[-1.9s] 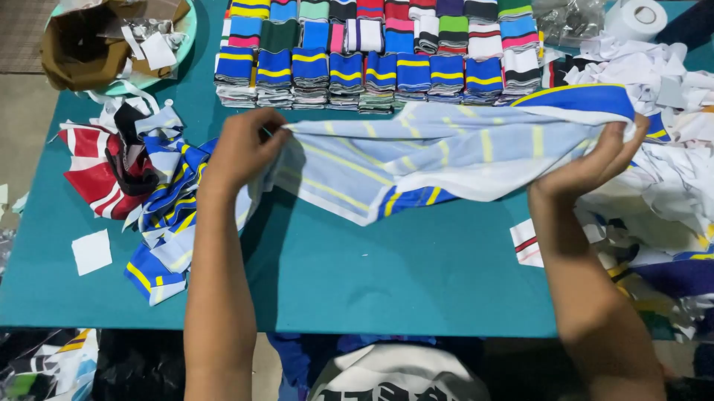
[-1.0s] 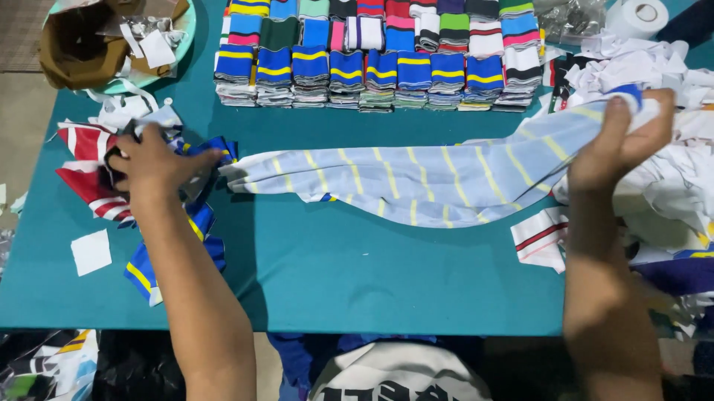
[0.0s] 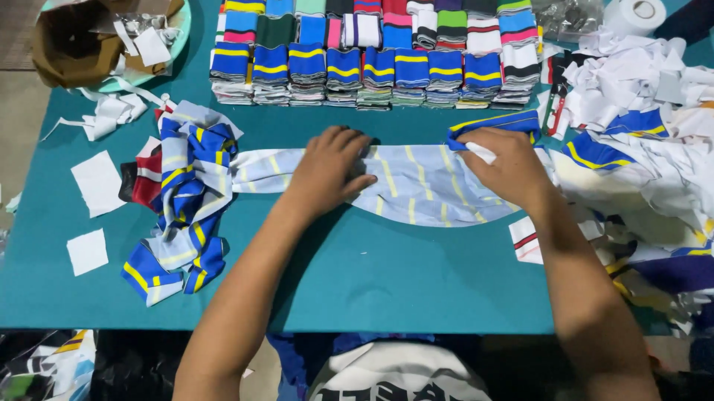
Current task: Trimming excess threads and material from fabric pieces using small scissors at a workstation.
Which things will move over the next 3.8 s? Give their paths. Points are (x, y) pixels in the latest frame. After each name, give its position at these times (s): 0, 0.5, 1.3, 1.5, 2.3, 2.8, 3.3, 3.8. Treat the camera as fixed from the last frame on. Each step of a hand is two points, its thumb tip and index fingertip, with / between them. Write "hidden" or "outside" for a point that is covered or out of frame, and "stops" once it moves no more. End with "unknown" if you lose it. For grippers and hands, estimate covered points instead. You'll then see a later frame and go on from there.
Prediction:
blue fabric piece with yellow stripes and white edging: (407, 184) (370, 175) (393, 189) (387, 184) (377, 180) (372, 151) (390, 191) (385, 189)
left hand: (372, 180)/(370, 141) (254, 122)/(262, 113) (390, 181)/(393, 165) (377, 168)/(370, 164) (350, 149)/(358, 156) (237, 97)/(246, 103) (387, 184)/(374, 134) (389, 190)/(390, 180)
right hand: (464, 151)/(456, 141) (497, 167)/(480, 147) (446, 216)/(458, 192) (442, 185)/(439, 168) (453, 176)/(453, 160) (496, 131)/(500, 152) (460, 161)/(465, 190) (426, 231)/(432, 173)

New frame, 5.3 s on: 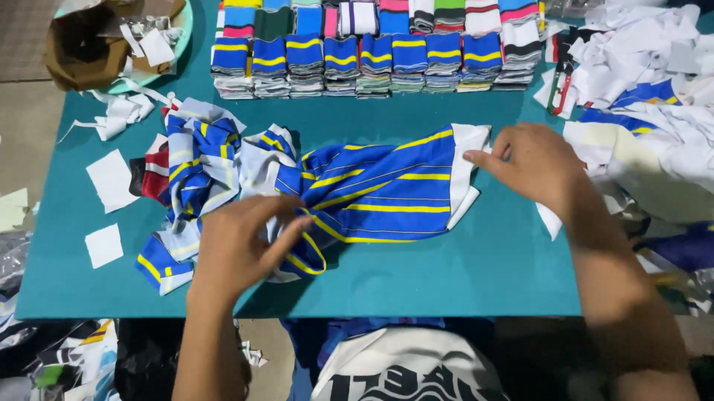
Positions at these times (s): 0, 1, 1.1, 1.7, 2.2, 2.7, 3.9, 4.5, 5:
blue fabric piece with yellow stripes and white edging: (363, 195) (364, 185) (338, 211) (385, 155) (433, 160) (418, 151) (366, 170) (355, 217) (362, 174)
left hand: (310, 221)/(302, 210) (362, 181)/(351, 133) (429, 190)/(425, 133) (328, 120)/(314, 85) (310, 161)/(309, 144) (238, 114)/(236, 106) unknown
right hand: (466, 153)/(495, 171) (469, 144)/(468, 144) (460, 156)/(460, 156) (550, 86)/(518, 66) (694, 38)/(649, 21) (712, 76)/(683, 48) (627, 83)/(616, 88) (473, 160)/(446, 155) (436, 185)/(428, 159)

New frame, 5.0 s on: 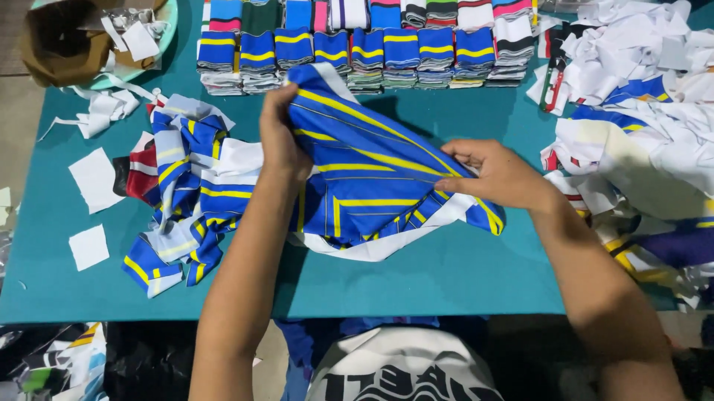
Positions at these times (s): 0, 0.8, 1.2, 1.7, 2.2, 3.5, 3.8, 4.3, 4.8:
blue fabric piece with yellow stripes and white edging: (363, 178) (364, 165) (336, 165) (335, 176) (360, 179) (321, 170) (386, 141) (399, 143) (325, 144)
small red and green scissors: (552, 87) (552, 87) (552, 87) (556, 81) (550, 85) (557, 89) (466, 163) (452, 162) (439, 160)
left hand: (295, 83)/(307, 92) (134, 79)/(154, 87) (97, 88)/(117, 85) (221, 79)/(187, 31) (332, 141)/(316, 128) (457, 142)/(445, 136) (415, 78)/(407, 68) (398, 80)/(356, 89) (249, 15)/(199, 8)
right hand: (437, 188)/(429, 163) (501, 158)/(499, 146) (507, 162)/(529, 154) (548, 106)/(560, 92) (570, 98)/(567, 98) (516, 97)/(532, 95) (486, 166)/(449, 170) (414, 161)/(409, 158) (397, 192)/(419, 149)

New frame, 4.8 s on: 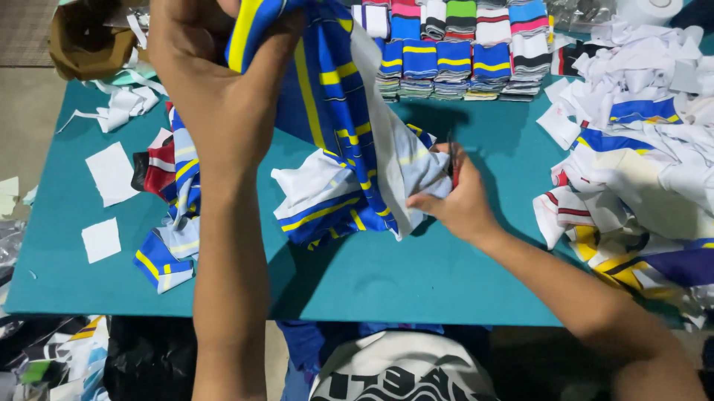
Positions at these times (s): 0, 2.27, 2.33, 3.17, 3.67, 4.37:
blue fabric piece with yellow stripes and white edging: (346, 145) (411, 185) (423, 190) (421, 205) (423, 182) (412, 163)
small red and green scissors: (455, 167) hidden (684, 64) (602, 163) (514, 220) (556, 202)
left hand: (289, 15)/(243, 6) (187, 102)/(184, 46) (252, 114)/(249, 77) (264, 179)/(266, 183) (290, 226)/(281, 224) (210, 118)/(213, 125)
right hand: (410, 197)/(433, 155) (700, 72)/(696, 69) (652, 82)/(649, 78) (583, 164)/(578, 169) (503, 247)/(500, 218) (543, 210)/(534, 202)

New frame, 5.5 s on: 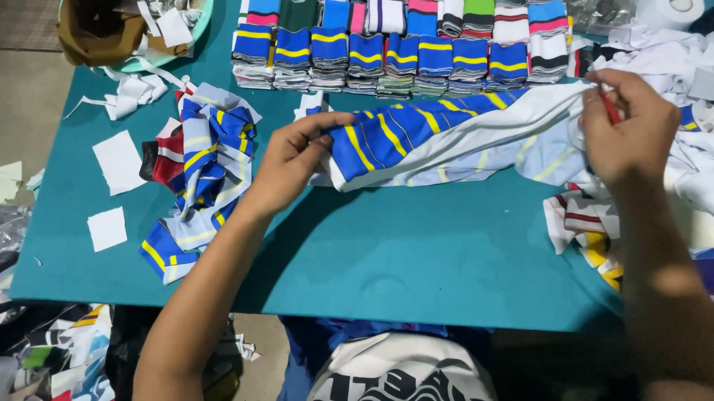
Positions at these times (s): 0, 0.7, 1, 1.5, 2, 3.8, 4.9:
blue fabric piece with yellow stripes and white edging: (441, 139) (422, 145) (427, 144) (416, 140) (427, 143) (529, 142) (425, 158)
small red and green scissors: (607, 102) (450, 183) (464, 164) (448, 157) (437, 185) hidden (510, 183)
left hand: (326, 133)/(350, 119) (402, 160)/(413, 124) (403, 125)/(423, 96) (418, 150)/(428, 142) (404, 141)/(413, 123) (380, 144)/(382, 141) (309, 91)/(318, 102)
right hand: (589, 97)/(590, 76) (425, 187)/(434, 190) (435, 168)/(448, 176) (423, 165)/(438, 173) (421, 183)/(435, 193) (711, 66)/(703, 100) (484, 209)/(483, 207)

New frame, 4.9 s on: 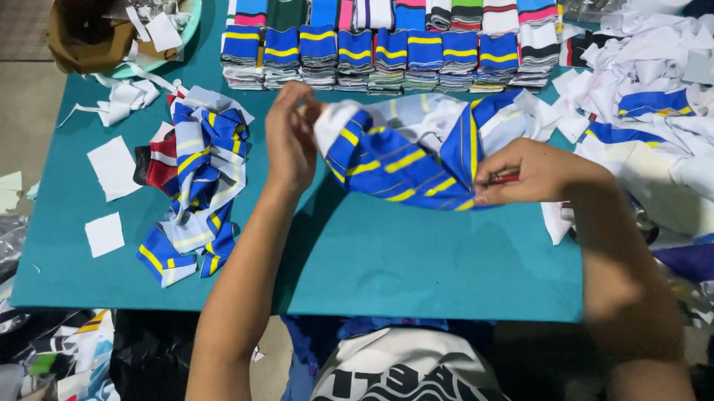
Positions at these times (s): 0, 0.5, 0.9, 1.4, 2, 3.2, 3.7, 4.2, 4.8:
blue fabric piece with yellow stripes and white edging: (418, 154) (420, 155) (433, 173) (428, 179) (425, 192) (422, 130) (443, 136) (436, 144) (405, 123)
small red and green scissors: (504, 177) (517, 127) (547, 116) (561, 99) (510, 132) (589, 108) (599, 95) (507, 151) (512, 121)
left hand: (300, 90)/(309, 101) (341, 105)/(339, 128) (378, 151)/(339, 174) (352, 152)/(357, 182) (355, 128)/(355, 134) (275, 98)/(266, 125) (287, 91)/(295, 114) (337, 137)/(317, 159) (304, 97)/(289, 107)
right hand: (479, 204)/(479, 202) (505, 131)/(502, 115) (513, 118)/(514, 107) (536, 93)/(531, 87) (497, 135)/(492, 129) (556, 112)/(561, 117) (578, 118)/(574, 118) (487, 170)/(497, 166) (483, 136)/(493, 103)

